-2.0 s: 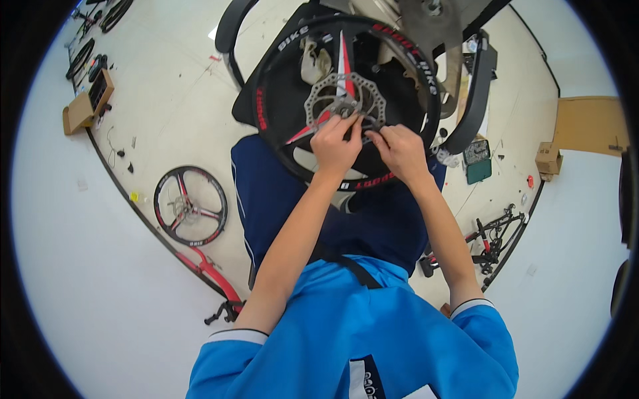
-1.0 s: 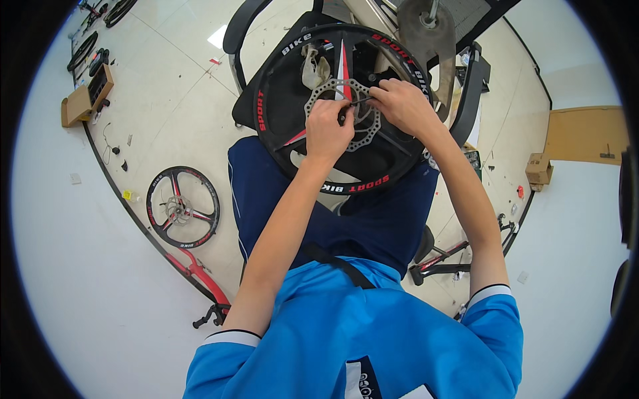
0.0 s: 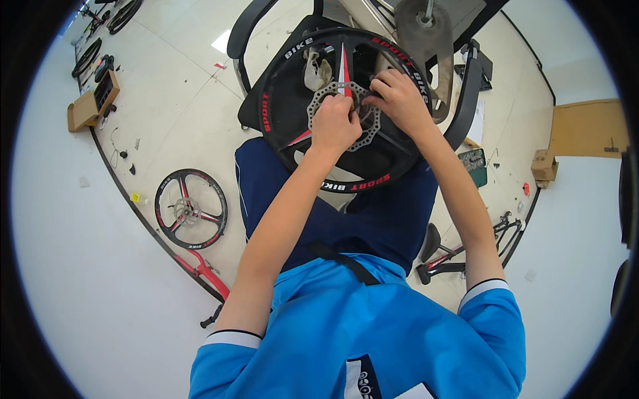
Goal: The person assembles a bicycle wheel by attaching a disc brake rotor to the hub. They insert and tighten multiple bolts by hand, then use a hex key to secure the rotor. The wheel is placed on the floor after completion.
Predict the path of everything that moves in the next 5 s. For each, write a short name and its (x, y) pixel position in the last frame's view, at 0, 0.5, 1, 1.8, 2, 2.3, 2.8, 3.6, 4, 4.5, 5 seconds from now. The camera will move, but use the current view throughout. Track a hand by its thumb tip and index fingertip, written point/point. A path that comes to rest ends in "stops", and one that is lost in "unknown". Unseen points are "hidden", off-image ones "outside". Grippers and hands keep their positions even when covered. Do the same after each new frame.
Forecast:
small black hex key: (363, 98) (360, 92) (338, 87) (341, 91) (340, 90) (335, 90) (338, 91) (330, 89) (327, 104) stops
left hand: (353, 113)/(349, 112) (353, 107)/(349, 106) (334, 101)/(330, 97) (341, 106)/(335, 103) (342, 107)/(335, 105) (344, 108)/(336, 108) (343, 110)/(335, 110) (336, 101)/(330, 104) (335, 114)/(327, 117) stops
right hand: (367, 102)/(375, 88) (366, 96)/(371, 79) (346, 86)/(347, 70) (349, 88)/(346, 72) (347, 90)/(340, 72) (346, 87)/(331, 73) (342, 89)/(338, 72) (334, 87)/(325, 69) (334, 103)/(325, 85) stops

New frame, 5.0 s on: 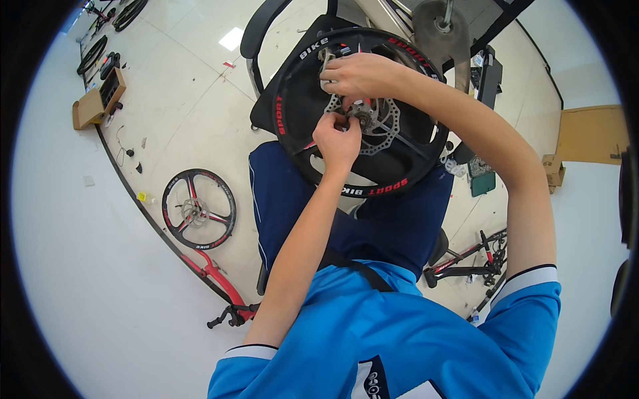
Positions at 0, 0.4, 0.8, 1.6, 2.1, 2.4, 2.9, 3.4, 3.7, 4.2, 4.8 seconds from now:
small black hex key: (343, 109) (350, 106) (351, 107) (356, 119) (365, 128) (364, 130) (363, 133) (363, 132) (363, 133) (366, 133) (418, 120)
left hand: (351, 117)/(345, 124) (354, 119)/(347, 123) (353, 119)/(347, 122) (347, 129)/(344, 126) (351, 134)/(350, 128) (350, 130)/(349, 125) (349, 130)/(347, 127) (348, 129)/(347, 124) (347, 130)/(346, 125) (345, 130)/(345, 124) (343, 166)/(341, 159)
right hand: (351, 105)/(337, 87) (354, 101)/(348, 81) (354, 101)/(355, 82) (368, 127)/(374, 113) (381, 133)/(383, 125) (381, 138)/(382, 132) (376, 140)/(381, 139) (376, 139)/(379, 135) (380, 144)/(380, 137) (389, 137)/(385, 134) (422, 124)/(423, 119)

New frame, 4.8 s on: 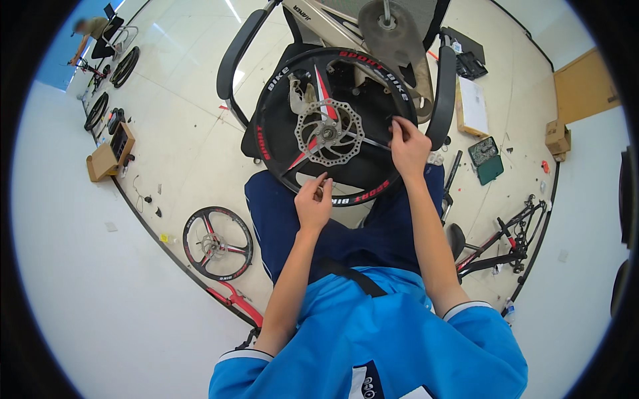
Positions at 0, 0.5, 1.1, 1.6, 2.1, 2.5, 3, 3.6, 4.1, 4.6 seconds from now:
black three-spoke bicycle wheel with disc rotor: (333, 129) (333, 129) (332, 131) (333, 130) (336, 129) (335, 129) (334, 128) (325, 139) (281, 128) (186, 292)
left hand: (329, 180)/(326, 174) (306, 158)/(303, 156) (342, 97)/(326, 109) (339, 95)/(325, 107) (351, 142)/(315, 94) (348, 160)/(334, 95) (346, 154)/(333, 96) (339, 159)/(313, 94) (230, 202)/(131, 161) (186, 316)/(178, 313)
right hand: (394, 123)/(395, 118) (369, 122)/(369, 122) (360, 137)/(344, 148) (345, 145)/(327, 156) (359, 190)/(352, 194) (354, 193)/(348, 197) (351, 197)/(349, 199) (391, 157)/(383, 164) (410, 154)/(398, 152) (229, 240)/(226, 233)

